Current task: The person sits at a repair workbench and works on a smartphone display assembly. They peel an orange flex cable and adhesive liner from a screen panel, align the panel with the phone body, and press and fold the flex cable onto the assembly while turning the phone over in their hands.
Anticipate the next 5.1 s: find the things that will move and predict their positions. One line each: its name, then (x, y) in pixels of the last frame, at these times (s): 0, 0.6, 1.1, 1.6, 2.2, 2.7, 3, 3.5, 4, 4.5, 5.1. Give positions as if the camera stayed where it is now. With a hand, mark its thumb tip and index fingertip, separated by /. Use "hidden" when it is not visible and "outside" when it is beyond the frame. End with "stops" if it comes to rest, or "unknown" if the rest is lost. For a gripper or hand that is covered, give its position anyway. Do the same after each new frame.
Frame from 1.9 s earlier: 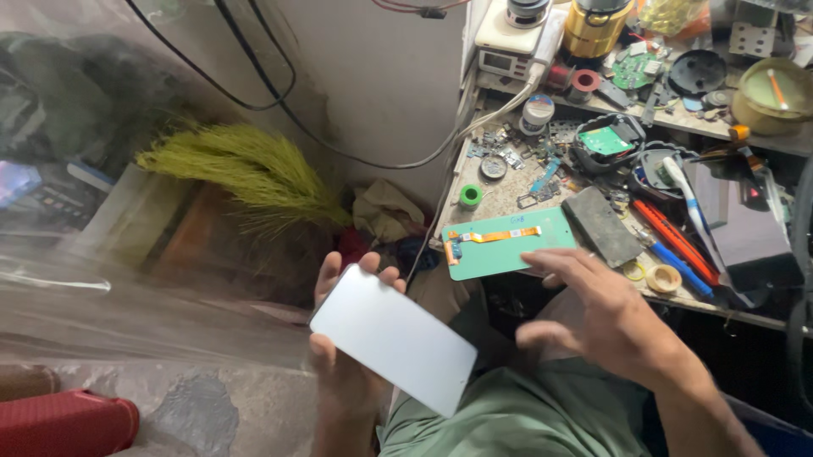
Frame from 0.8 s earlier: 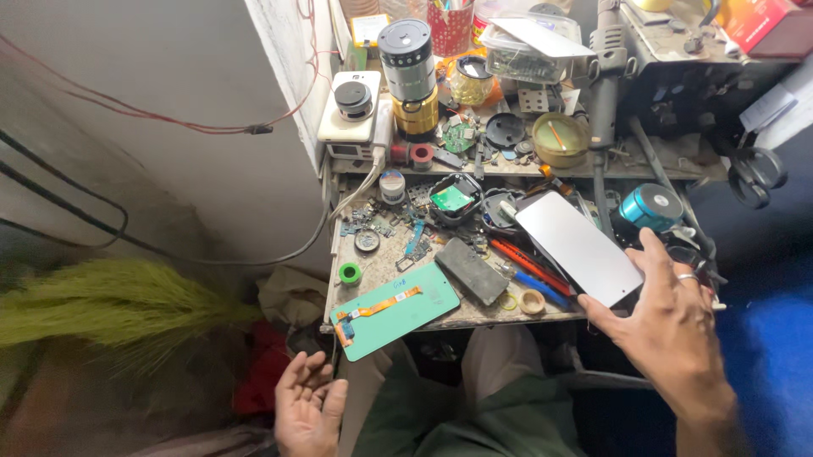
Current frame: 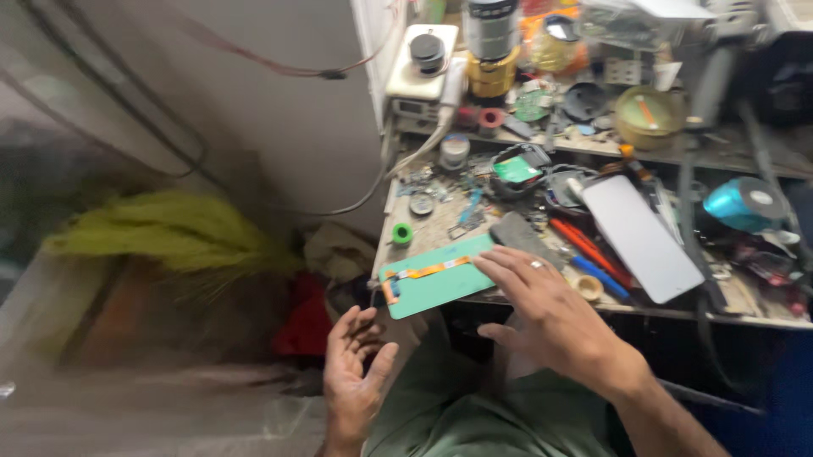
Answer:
green-backed phone display with orange flex cable: (442, 275) (433, 300) (435, 387) (454, 405) (458, 416) (463, 421) (462, 423) (470, 417) (476, 429) (476, 439) (475, 446)
left hand: (394, 352)/(357, 311) (406, 346)/(375, 306) (408, 359)/(379, 307) (433, 385)/(419, 338) (428, 384)/(428, 355) (428, 383)/(420, 359) (426, 374)/(415, 356) (444, 405)/(446, 375) (452, 377)/(447, 356) (449, 387)/(442, 369) (445, 398)/(433, 387)
right hand: (486, 335)/(479, 256) (461, 336)/(439, 257) (483, 416)/(461, 362) (473, 394)/(470, 385) (473, 406)/(470, 401) (477, 409)/(466, 401) (475, 389)/(459, 384) (488, 369)/(452, 385) (488, 382)/(455, 383) (485, 398)/(452, 397) (483, 414)/(451, 407)

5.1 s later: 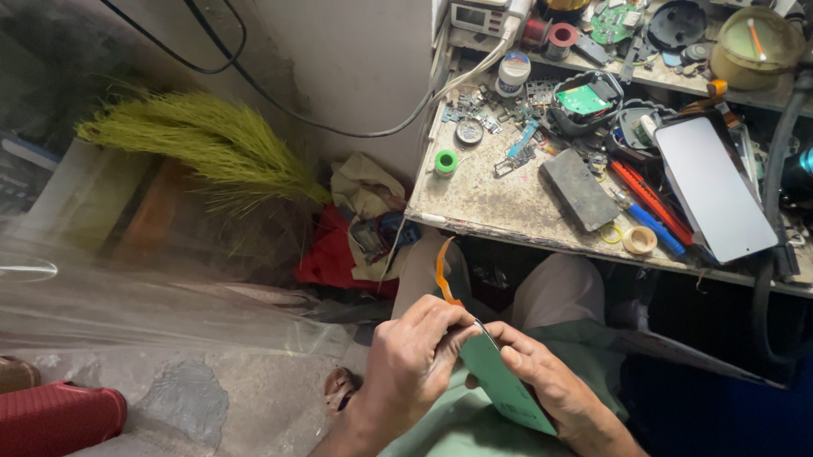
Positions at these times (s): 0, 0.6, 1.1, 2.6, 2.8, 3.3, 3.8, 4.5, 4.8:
left hand: (475, 330)/(465, 318) (462, 332)/(457, 326) (463, 342)/(458, 337) (502, 357)/(487, 335) (499, 355)/(485, 333) (508, 357)/(484, 325) (503, 364)/(471, 318) (498, 364)/(478, 320) (501, 370)/(485, 326)
right hand: (506, 350)/(472, 341) (506, 358)/(468, 345) (506, 366)/(468, 349) (514, 381)/(478, 334) (512, 379)/(476, 333) (516, 371)/(481, 331) (504, 388)/(477, 328) (517, 394)/(481, 330) (521, 408)/(480, 342)

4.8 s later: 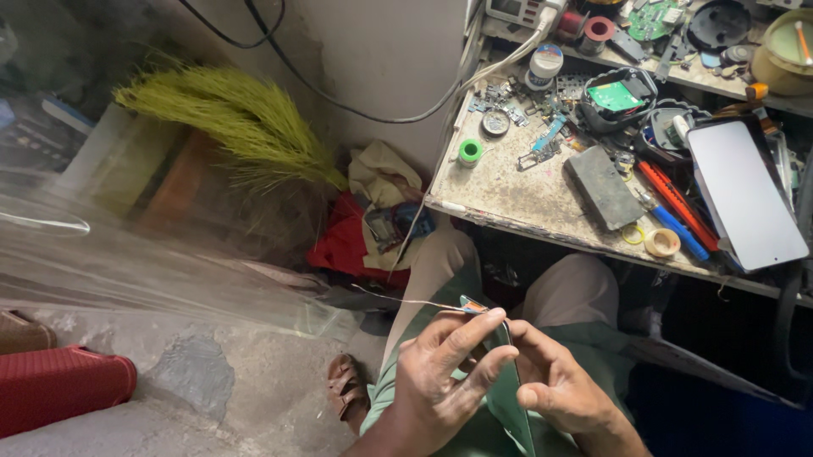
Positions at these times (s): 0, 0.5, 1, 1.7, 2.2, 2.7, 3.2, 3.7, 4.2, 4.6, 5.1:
green-backed phone display with orange flex cable: (507, 381) (507, 387) (503, 385) (507, 383) (502, 376) (498, 357) (498, 350) stops
left hand: (510, 359)/(498, 314) (507, 357)/(491, 327) (505, 352)/(487, 327) (508, 356)/(489, 323) (498, 357)/(490, 331) (502, 349)/(493, 319) (501, 341)/(496, 318) (501, 346)/(495, 312) (510, 340)/(502, 323) (508, 342)/(502, 328) (503, 347)/(499, 326)
right hand: (526, 400)/(488, 333) (524, 405)/(488, 349) (524, 405)/(482, 344) (521, 399)/(483, 341) (522, 389)/(487, 332) (508, 374)/(489, 311) (503, 365)/(490, 305) (505, 363)/(489, 310) (506, 368)/(488, 309) (506, 375)/(492, 309) (510, 383)/(494, 319)

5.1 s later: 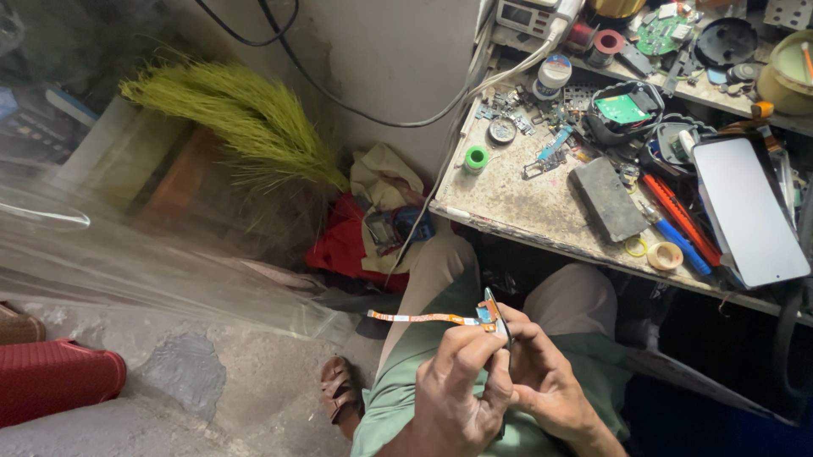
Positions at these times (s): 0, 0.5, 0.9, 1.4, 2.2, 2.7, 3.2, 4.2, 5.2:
green-backed phone display with orange flex cable: (500, 359) (498, 361) (504, 357) (501, 360) (504, 392) (503, 398) (499, 404) (496, 401) (534, 315)
left hand: (506, 359)/(502, 338) (505, 360)/(499, 333) (511, 367)/(501, 346) (508, 365)/(504, 349) (499, 369)/(520, 345) (499, 372)/(505, 353) (486, 372)/(495, 354) (490, 382)/(487, 365) (532, 323)/(535, 303)
right hand: (511, 395)/(496, 329) (512, 398)/(493, 319) (512, 388)/(506, 320) (510, 396)/(497, 327) (522, 419)/(486, 342) (524, 425)/(479, 347) (519, 426)/(479, 359) (515, 425)/(475, 354) (533, 356)/(533, 291)

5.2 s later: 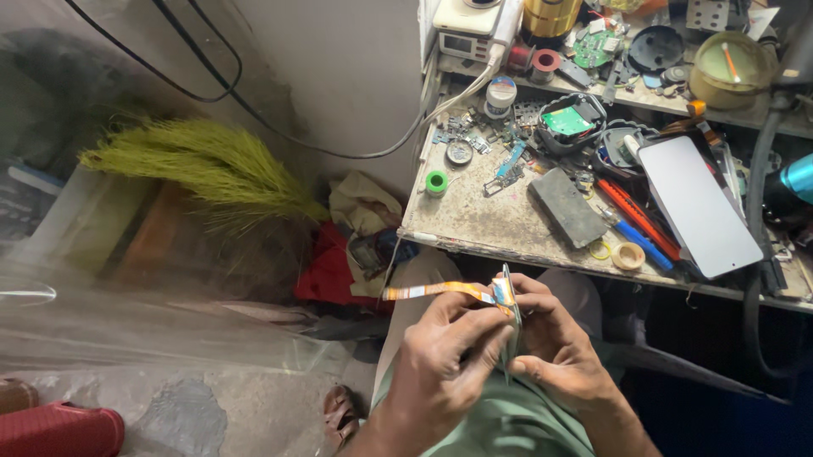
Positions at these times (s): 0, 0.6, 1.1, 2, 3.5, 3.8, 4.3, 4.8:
green-backed phone display with orange flex cable: (509, 328) (507, 327) (504, 321) (493, 350) (500, 360) (498, 369) (494, 392) (499, 384)
left hand: (505, 336)/(506, 317) (502, 339)/(505, 320) (493, 338)/(495, 322) (499, 322)/(493, 289) (491, 323)/(493, 302) (492, 333)/(492, 308) (489, 347)/(484, 328) (501, 355)/(481, 325)
right hand: (514, 368)/(508, 303) (511, 365)/(510, 303) (502, 357)/(512, 299) (510, 362)/(493, 304) (512, 372)/(485, 318) (509, 380)/(482, 329) (506, 398)/(478, 351) (508, 389)/(482, 343)

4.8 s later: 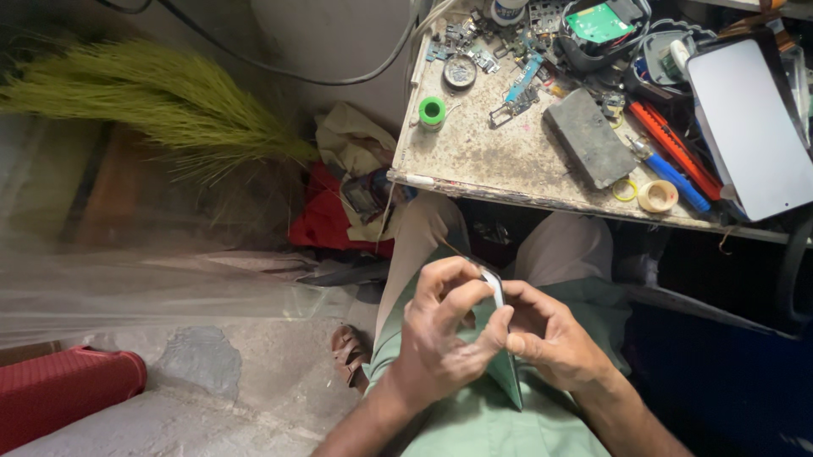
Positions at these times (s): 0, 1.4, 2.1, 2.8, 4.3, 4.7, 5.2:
green-backed phone display with orange flex cable: (503, 338) (505, 274) (501, 271) (515, 278) (507, 322) (501, 328) (501, 333)
left hand: (506, 310)/(485, 281) (528, 381)/(492, 329) (504, 364)/(494, 328) (470, 329)/(445, 265) (489, 261)/(476, 256) (487, 265)/(469, 261) (475, 268)/(471, 256)
right hand: (512, 341)/(486, 292) (538, 278)/(511, 233) (527, 289)/(512, 239) (570, 269)/(524, 246) (550, 293)/(509, 261) (540, 297)/(500, 268) (536, 305)/(494, 271)

